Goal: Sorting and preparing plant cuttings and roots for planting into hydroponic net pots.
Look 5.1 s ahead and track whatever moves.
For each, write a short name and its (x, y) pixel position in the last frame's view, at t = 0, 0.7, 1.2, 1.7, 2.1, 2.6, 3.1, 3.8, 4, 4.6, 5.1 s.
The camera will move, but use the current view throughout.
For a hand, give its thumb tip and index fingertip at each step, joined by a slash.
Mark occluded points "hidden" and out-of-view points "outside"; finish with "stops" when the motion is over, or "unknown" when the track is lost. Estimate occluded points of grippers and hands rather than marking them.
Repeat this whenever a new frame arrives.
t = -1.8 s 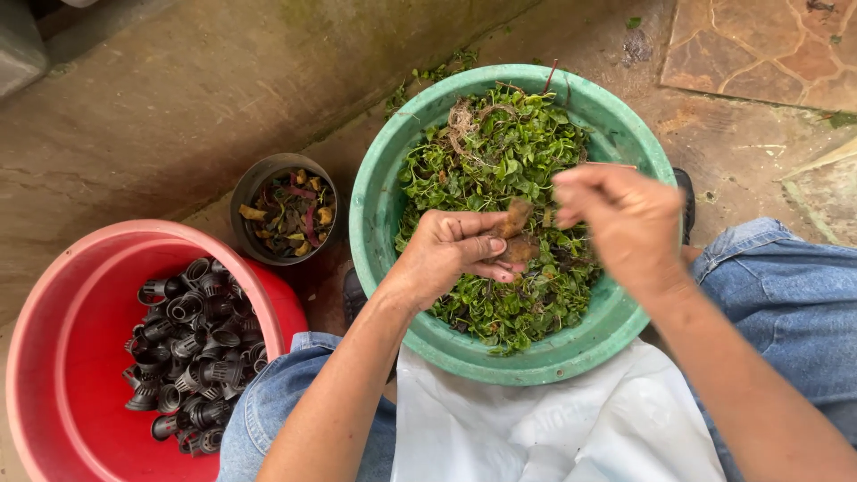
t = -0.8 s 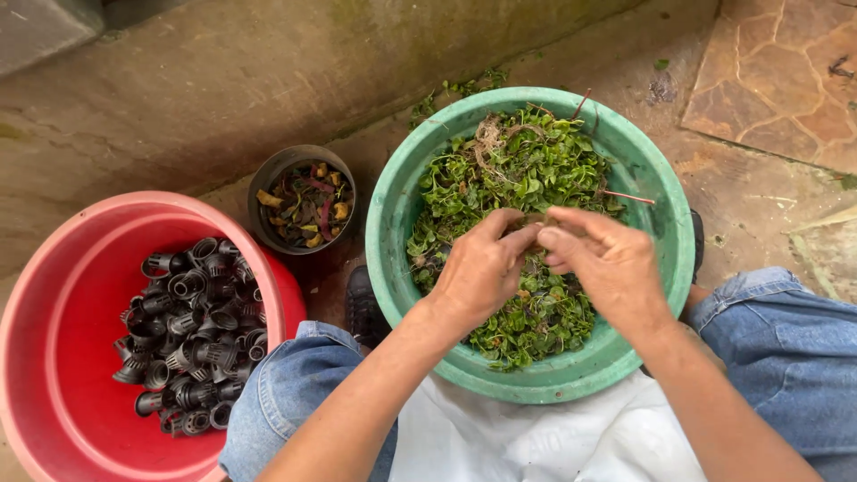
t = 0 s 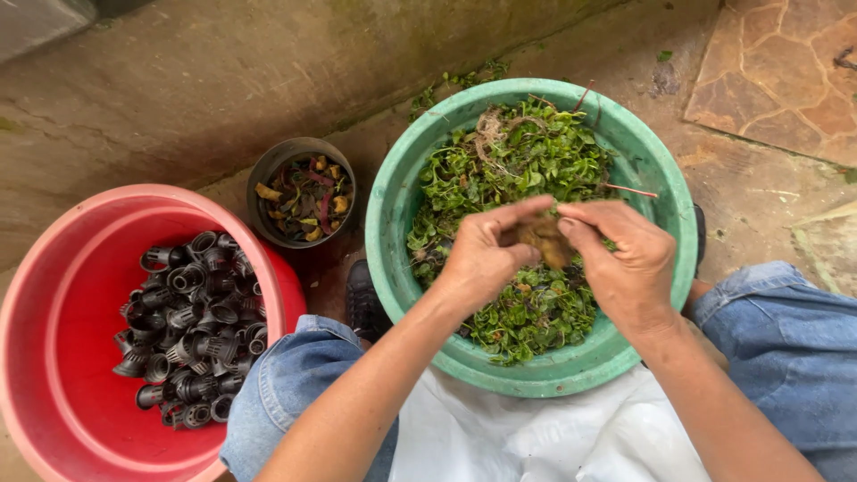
brown sponge piece: (542, 238) (387, 194) (335, 184) stops
black plastic net pot: hidden hidden hidden hidden (504, 250) (515, 248) (541, 248) (566, 242) (571, 230) (560, 224) (536, 221)
green leafy sprig: hidden hidden hidden hidden (506, 207) (581, 166) hidden hidden hidden hidden hidden
small tuft of pale roots: hidden hidden hidden hidden hidden hidden (549, 246) (593, 225) (606, 219) (598, 204) (855, 90)
left hand: (537, 257)/(551, 200) (339, 174)/(332, 161) (451, 201)/(428, 125) (431, 206)/(422, 161) (503, 270)/(489, 243) (518, 272)/(526, 210) (542, 270)/(553, 221) (581, 256)/(581, 188) (598, 259)/(590, 181) (583, 255)/(574, 197) (532, 252)/(549, 189)
right hand: (574, 220)/(578, 201) (391, 209)/(385, 191) (439, 171)/(432, 167) (424, 256)/(431, 241) (529, 227)/(527, 211) (608, 168)/(599, 157) (568, 242)/(552, 215) (583, 237)/(596, 214) (635, 204)/(629, 190) (640, 201)/(626, 191) outside

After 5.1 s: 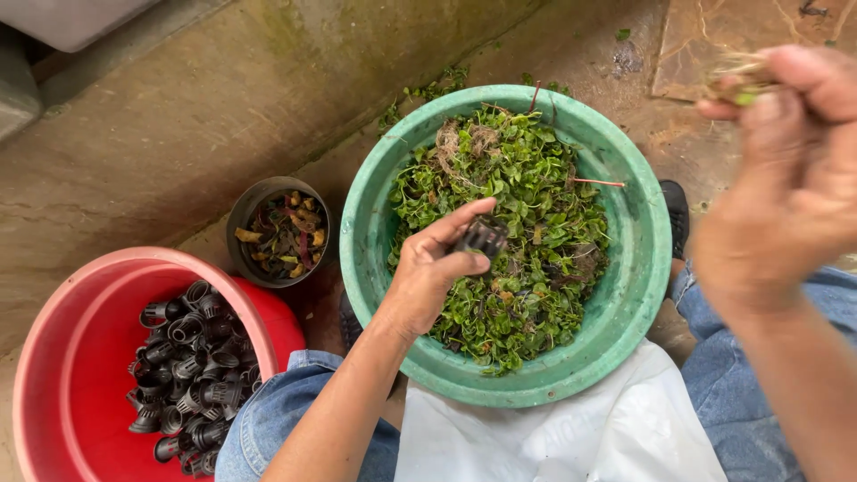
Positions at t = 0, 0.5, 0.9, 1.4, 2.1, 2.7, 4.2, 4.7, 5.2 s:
black plastic net pot: (482, 238) (469, 245) (470, 236) (460, 217) (473, 214) (634, 228) hidden hidden hidden
tangled brown root mat: hidden hidden hidden hidden hidden hidden (578, 245) (539, 279) (517, 279)
left hand: (482, 270)/(490, 203) (448, 210)/(453, 219) (440, 208)/(453, 206) (429, 194)/(440, 196) (430, 196)/(449, 198) (457, 269)/(459, 262) (423, 296)/(431, 278) (517, 301)/(513, 255) (497, 268)/(516, 267)
right hand: (772, 97)/(767, 74) (556, 171)/(544, 153) (519, 210)/(509, 192) (523, 189)/(508, 176) (489, 232)/(489, 223) (661, 243)/(661, 232) (581, 265)/(599, 270) (578, 266)/(574, 265) (552, 266)/(543, 256)

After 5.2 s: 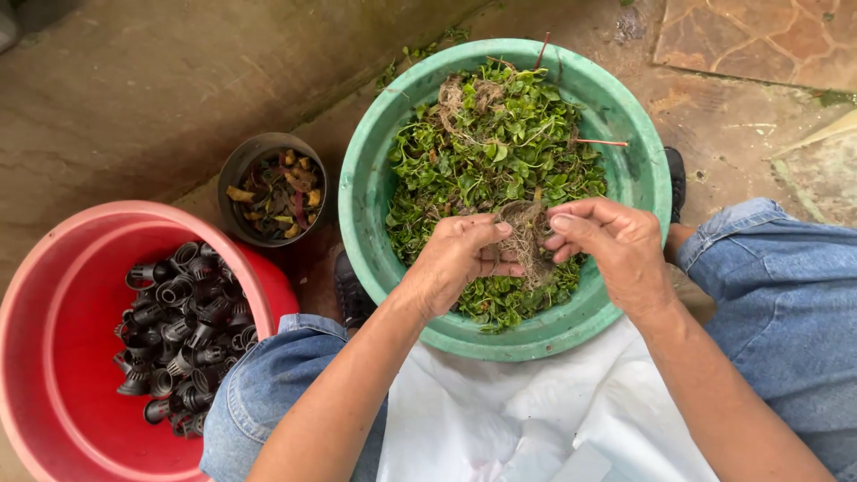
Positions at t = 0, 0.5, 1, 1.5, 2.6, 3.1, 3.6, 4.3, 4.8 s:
tangled brown root mat: (526, 237) (531, 238) (506, 228) (520, 242) (511, 227) (423, 125) stops
black plastic net pot: hidden hidden hidden hidden hidden hidden hidden (499, 225) (482, 212)
seedling with long pale roots: hidden hidden hidden hidden hidden hidden hidden (530, 238) (553, 207)
left hand: (505, 227)/(524, 227) (487, 210)/(511, 214) (445, 184)/(455, 197) (514, 224)/(471, 191) (460, 219)/(463, 204) (345, 167)/(331, 139) (407, 215)/(392, 189) (495, 230)/(489, 195) (465, 193)/(476, 189)
right hand: (562, 227)/(553, 217) (568, 236)/(558, 204) (585, 253)/(567, 230) (568, 241)/(550, 223) (564, 244)/(546, 222) (457, 131)/(427, 94) (476, 242)/(481, 228) (539, 242)/(524, 238) (605, 202)/(585, 195)

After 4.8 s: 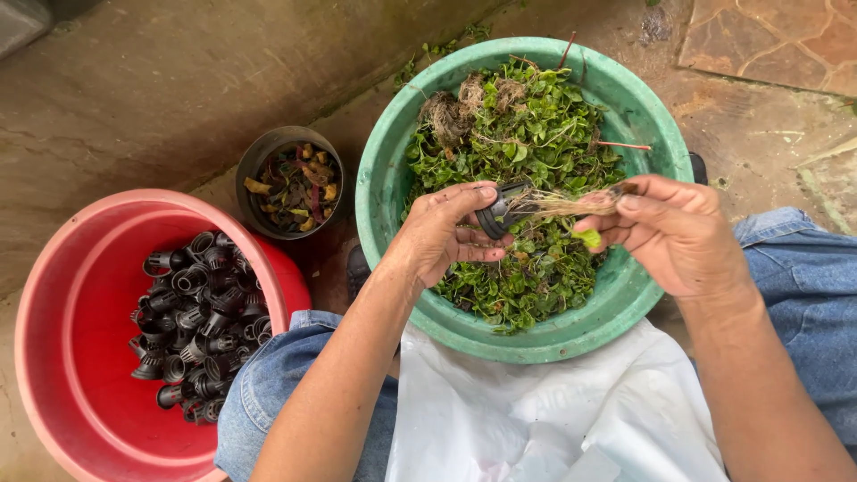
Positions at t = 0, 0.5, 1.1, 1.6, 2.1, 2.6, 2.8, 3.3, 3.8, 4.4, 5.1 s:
black plastic net pot: (503, 210) (452, 178) (507, 183) (524, 180) (536, 195) (529, 211) (531, 214) (524, 216) (509, 194) (531, 229) (540, 210)
seedling with long pale roots: (576, 206) (763, 80) hidden hidden hidden hidden hidden hidden hidden hidden hidden
left hand: (487, 191)/(497, 187) (436, 172)/(434, 170) (513, 222)/(493, 124) (527, 219)/(492, 133) (542, 220)/(526, 185) (534, 233)/(532, 184) (539, 242)/(545, 180) (534, 246)/(542, 196) (515, 209)/(513, 185) (518, 225)/(544, 218) (554, 242)/(548, 186)
right hand: (630, 202)/(609, 194) outside/(838, 88) (534, 189)/(529, 178) (584, 146)/(582, 130) (570, 214)/(576, 179) (674, 142)/(662, 126) (595, 205)/(582, 191) (603, 203)/(599, 193) (625, 168)/(615, 163) (634, 165)/(617, 165) (605, 184)/(599, 183)

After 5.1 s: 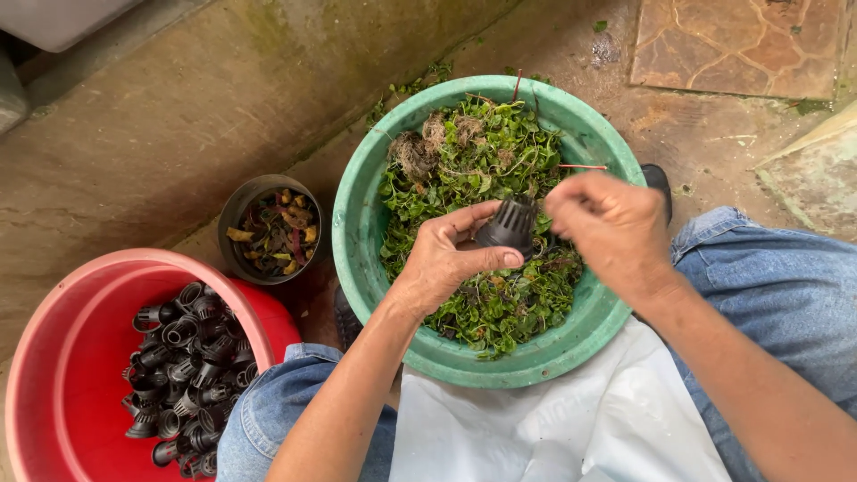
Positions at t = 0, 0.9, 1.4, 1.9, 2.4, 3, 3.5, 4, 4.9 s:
black plastic net pot: (509, 229) (562, 219) (590, 254) (398, 341) (126, 463) stops
dark felt wick strip: hidden hidden hidden hidden hidden (473, 248) (491, 251) (488, 229) (490, 229)
left hand: (516, 260)/(507, 208) (442, 191)/(453, 198) (472, 322)/(469, 262) (431, 293)/(428, 284) (393, 281)/(388, 264) (434, 281)/(429, 283) (484, 242)/(483, 231) (477, 232)/(479, 223) (474, 226)/(477, 218)
right hand: (557, 202)/(552, 201) (568, 239)/(568, 204) (589, 264)/(613, 235) (276, 273)/(264, 234) (439, 321)/(435, 279) (489, 255)/(484, 251) (503, 274)/(494, 263) (511, 249)/(504, 238) (526, 256)/(517, 251)

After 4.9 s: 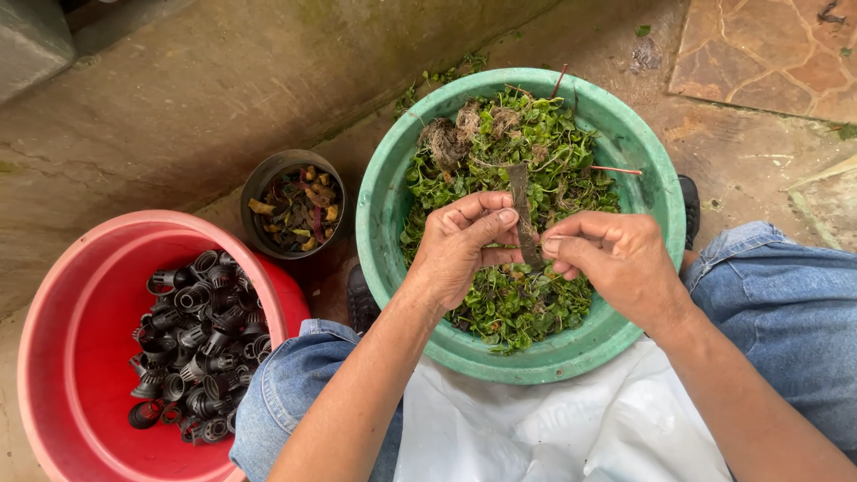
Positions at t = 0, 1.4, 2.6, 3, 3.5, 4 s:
dark felt wick strip: (524, 218) (521, 258) (527, 251) (526, 246) (541, 244) (525, 223)
left hand: (509, 214)/(513, 206) (519, 237)/(535, 235) (508, 268)/(533, 216) (504, 257)/(532, 217) (529, 241)/(534, 230) (515, 224)/(518, 219)
right hand: (557, 249)/(548, 243) (550, 249)/(539, 240) (628, 177)/(620, 180) (549, 261)/(541, 240) (547, 246)/(544, 236) (583, 229)/(567, 208)

